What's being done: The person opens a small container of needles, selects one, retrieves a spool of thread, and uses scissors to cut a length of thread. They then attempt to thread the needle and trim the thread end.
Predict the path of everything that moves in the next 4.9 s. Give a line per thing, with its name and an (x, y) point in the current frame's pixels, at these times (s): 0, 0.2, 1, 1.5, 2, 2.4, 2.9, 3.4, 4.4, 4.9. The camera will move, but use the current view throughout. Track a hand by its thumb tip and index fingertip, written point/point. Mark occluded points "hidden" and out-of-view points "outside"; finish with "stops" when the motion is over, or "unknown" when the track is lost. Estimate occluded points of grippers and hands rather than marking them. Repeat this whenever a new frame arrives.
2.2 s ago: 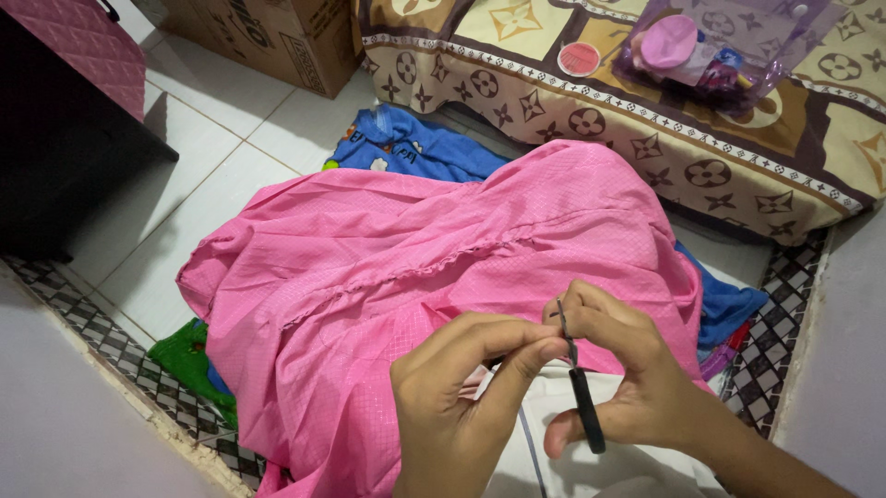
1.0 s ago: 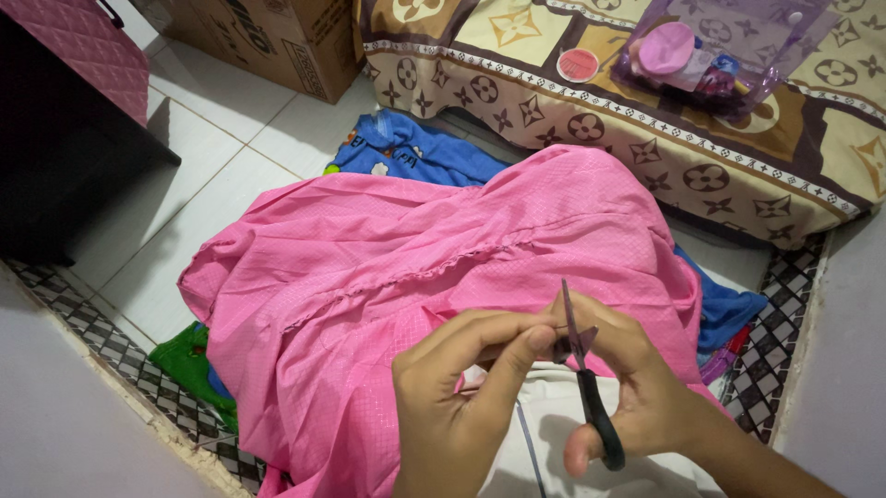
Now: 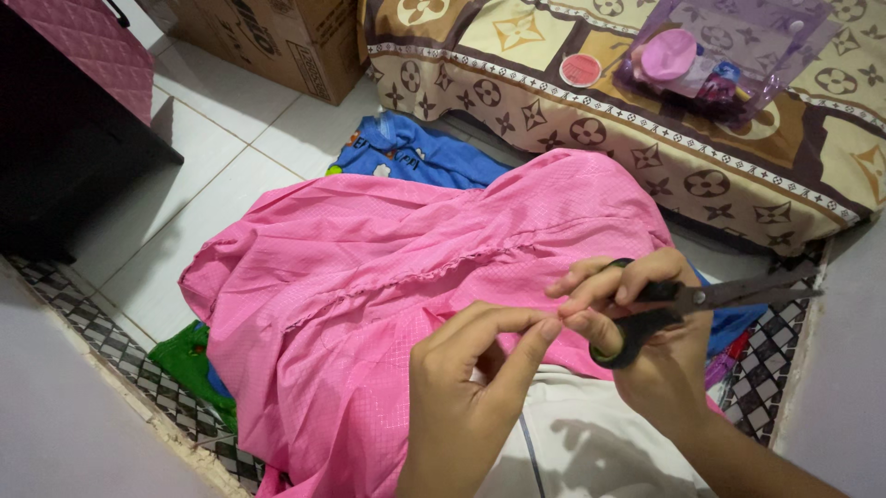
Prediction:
black-handled scissors: (676, 302) (676, 300) (576, 374) (569, 370) (565, 368) (564, 367) (563, 367) (556, 366) (566, 366) (565, 366)
length of thin thread: (562, 320) (551, 317) (555, 320) (555, 319) (552, 316) (551, 316) (550, 316) (545, 313) (553, 319) (553, 319)
left hand: (547, 334)/(541, 327) (537, 329)/(527, 319) (542, 333)/(541, 315) (545, 335)/(541, 318) (542, 330)/(536, 314) (542, 328)/(536, 315) (541, 329)/(537, 316) (534, 323)/(526, 311) (542, 334)/(538, 321) (536, 331)/(537, 316)
right hand: (574, 321)/(623, 293) (573, 317)/(622, 292) (627, 471)/(525, 340) (605, 459)/(521, 380) (593, 449)/(531, 389) (593, 452)/(546, 399) (595, 450)/(541, 401) (580, 449)/(542, 412) (601, 460)/(536, 385) (603, 459)/(537, 395)

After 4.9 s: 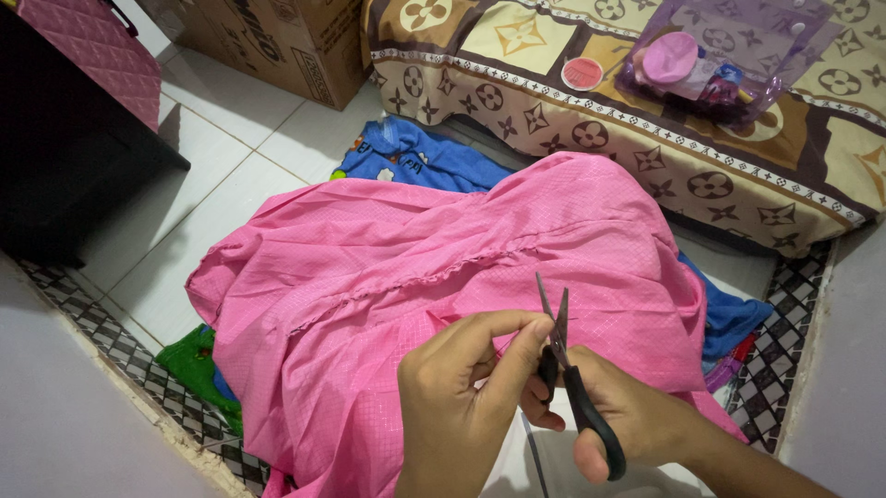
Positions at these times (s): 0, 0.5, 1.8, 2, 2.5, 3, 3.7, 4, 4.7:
black-handled scissors: (566, 369) (562, 369) (570, 375) (567, 375) (563, 363) (685, 305) (650, 279) (623, 283) (602, 303)
length of thin thread: (554, 322) (552, 319) (555, 324) (553, 322) (547, 320) (551, 318) (559, 323) (528, 319) (553, 316)
right hand: (604, 463)/(538, 398) (592, 456)/(538, 406) (614, 466)/(540, 404) (600, 457)/(544, 408) (561, 429)/(567, 403) (576, 332)/(621, 307) (593, 283)/(630, 266) (629, 313)/(640, 282) (637, 270)/(628, 274)

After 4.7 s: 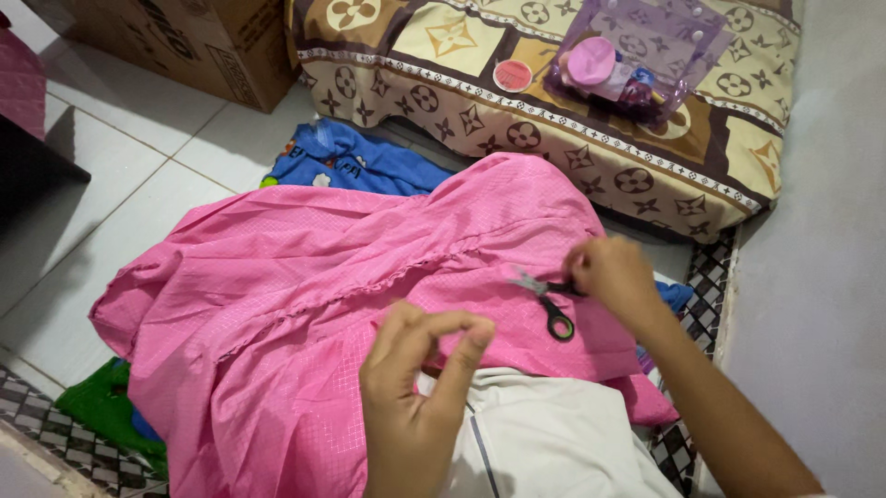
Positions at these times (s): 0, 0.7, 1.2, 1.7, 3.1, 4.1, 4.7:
length of thin thread: (494, 325) (368, 319) (376, 377) (401, 414) (423, 416) (430, 416) (411, 412)
sewing needle: hidden hidden (418, 359) (445, 386) (461, 393) (453, 404) (457, 372)
left hand: (488, 332)/(479, 320) (361, 337)/(354, 324) (368, 395)/(353, 377) (399, 422)/(369, 407) (416, 438)/(391, 419) (418, 436)/(399, 416) (397, 417)/(366, 394)
right hand: (574, 264)/(566, 268) (545, 215)/(543, 207) (435, 372)/(431, 352) (451, 409)/(445, 399) (451, 418)/(445, 404) (446, 431)/(443, 416) (485, 397)/(475, 371)

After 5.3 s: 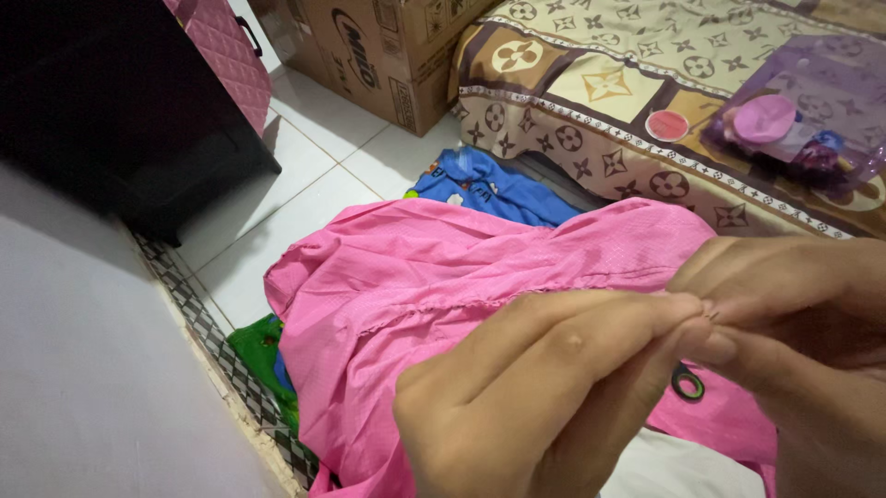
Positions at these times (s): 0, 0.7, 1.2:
sewing needle: (713, 320) (723, 332) (726, 335)
left hand: (690, 318)/(667, 302) (687, 344)/(678, 319) (682, 342)/(682, 315)

